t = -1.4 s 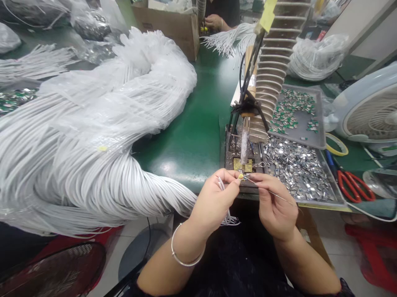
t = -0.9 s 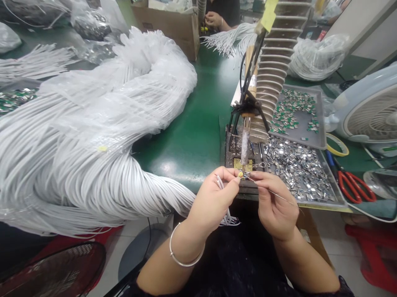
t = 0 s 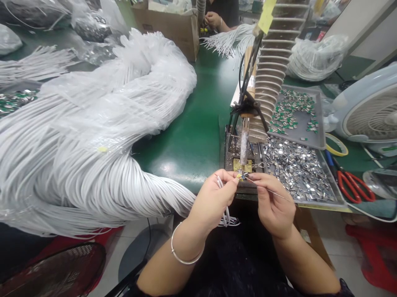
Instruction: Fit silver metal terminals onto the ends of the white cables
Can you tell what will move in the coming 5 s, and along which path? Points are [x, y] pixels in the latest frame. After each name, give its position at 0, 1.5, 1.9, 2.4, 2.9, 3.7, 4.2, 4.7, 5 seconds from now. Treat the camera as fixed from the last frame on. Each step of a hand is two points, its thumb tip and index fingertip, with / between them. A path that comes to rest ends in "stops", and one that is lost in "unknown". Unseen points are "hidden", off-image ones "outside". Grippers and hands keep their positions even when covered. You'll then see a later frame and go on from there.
thin solder wire: [268, 189] [267, 189] [267, 192] [272, 200] [305, 178] [299, 170] [301, 178] [272, 196] [269, 194]
small bunch of white cable ends: [220, 183] [219, 181] [219, 183] [231, 197] [229, 193] [232, 194] [228, 190] [229, 192] [230, 193]
silver metal terminal: [244, 176] [243, 174] [243, 175] [250, 188] hidden hidden hidden hidden hidden
silver metal terminal: hidden hidden hidden hidden hidden hidden [278, 174] [248, 191] [248, 192]
left hand: [239, 178]/[230, 185] [242, 176]/[230, 183] [241, 178]/[229, 185] [240, 189]/[239, 205] [237, 190]/[236, 194] [242, 190]/[233, 189] [241, 185]/[237, 193] [245, 187]/[241, 192] [247, 191]/[242, 194]
right hand: [258, 188]/[252, 184] [254, 185]/[249, 182] [255, 189]/[249, 185] [260, 197]/[253, 193] [290, 174]/[281, 170] [279, 170]/[276, 170] [281, 174]/[277, 175] [254, 193]/[249, 193] [251, 190]/[248, 195]

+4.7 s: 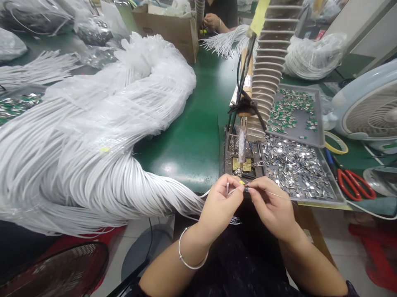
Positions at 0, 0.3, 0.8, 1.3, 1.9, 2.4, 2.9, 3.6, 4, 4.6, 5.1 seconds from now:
small bunch of white cable ends: [228, 190] [229, 191] [230, 193] [230, 195] [227, 193] [225, 189] [224, 184] [220, 177] stops
silver metal terminal: [246, 189] [247, 190] [248, 195] [250, 192] [248, 188] [247, 182] [247, 179] [244, 173] stops
left hand: [243, 185]/[240, 190] [245, 189]/[241, 192] [243, 186]/[241, 195] [248, 191]/[242, 199] [245, 187]/[239, 194] [244, 184]/[237, 190] [243, 181]/[237, 187] [241, 173]/[231, 182] stops
right hand: [252, 191]/[248, 191] [250, 188]/[247, 193] [252, 193]/[250, 200] [254, 189]/[249, 192] [269, 195]/[267, 179] [263, 194]/[256, 191] [262, 192]/[254, 190] [257, 188]/[250, 184] [255, 185]/[249, 182] stops

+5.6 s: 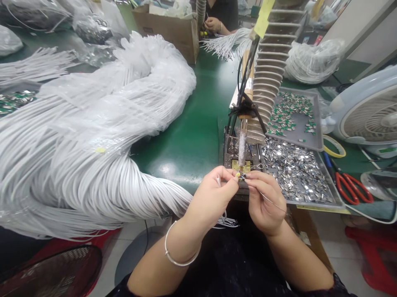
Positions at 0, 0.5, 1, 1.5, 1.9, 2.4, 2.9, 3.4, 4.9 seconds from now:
small bunch of white cable ends: [219, 181] [219, 181] [219, 183] [221, 182] [220, 181] [219, 180] [220, 183] [219, 179] [224, 195]
silver metal terminal: [243, 177] [243, 176] [243, 177] [244, 176] [243, 174] [243, 174] [242, 176] [242, 174] [244, 186]
left hand: [239, 177]/[233, 185] [240, 178]/[233, 186] [238, 179]/[230, 187] [239, 177]/[231, 185] [239, 175]/[231, 183] [239, 175]/[230, 183] [237, 179]/[230, 185] [238, 173]/[230, 181] [240, 188]/[237, 196]
right hand: [252, 187]/[245, 182] [252, 189]/[244, 184] [255, 189]/[251, 185] [253, 188]/[247, 185] [250, 185]/[246, 182] [249, 184]/[244, 180] [250, 188]/[244, 184] [250, 185]/[244, 181] [256, 195]/[250, 192]

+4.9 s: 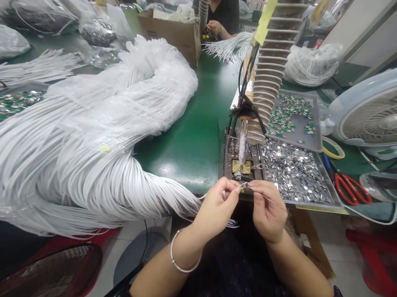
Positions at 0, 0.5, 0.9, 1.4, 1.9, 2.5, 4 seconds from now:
thin solder wire: [267, 198] [281, 222] [276, 224] [272, 232] [302, 196] [305, 197] [265, 205]
small bunch of white cable ends: [225, 194] [233, 213] [227, 215] [222, 202] [229, 200] stops
silver metal terminal: hidden hidden hidden hidden hidden [280, 176] [244, 192]
left hand: [241, 188]/[237, 195] [246, 204]/[251, 207] [248, 202]/[243, 213] [236, 194]/[234, 203] [236, 195]/[232, 194] [239, 193]/[231, 193] [241, 192]/[239, 196]
right hand: [256, 194]/[249, 191] [266, 214]/[261, 212] [260, 216]/[255, 214] [261, 231]/[250, 217] [288, 184]/[281, 180] [286, 180]/[278, 178] [250, 197]/[247, 194]

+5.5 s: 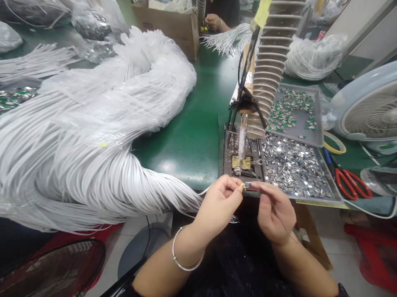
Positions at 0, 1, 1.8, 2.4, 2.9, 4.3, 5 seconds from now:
thin solder wire: [270, 198] [267, 189] [261, 181] [262, 181] [264, 188] [262, 185] [263, 190]
small bunch of white cable ends: [228, 192] [226, 182] [223, 177] [223, 176] [223, 179] [223, 172] [223, 177]
silver metal terminal: [247, 186] [246, 176] [244, 171] [244, 170] [243, 173] [242, 168] [241, 172]
left hand: [244, 187]/[239, 194] [242, 179]/[235, 185] [239, 173]/[233, 179] [239, 174]/[233, 180] [238, 177]/[232, 181] [237, 170]/[231, 176] [238, 174]/[231, 180]
right hand: [262, 197]/[261, 186] [261, 192]/[253, 188] [259, 186]/[252, 182] [256, 186]/[249, 181] [255, 190]/[248, 185] [253, 182]/[246, 178] [254, 186]/[245, 182]

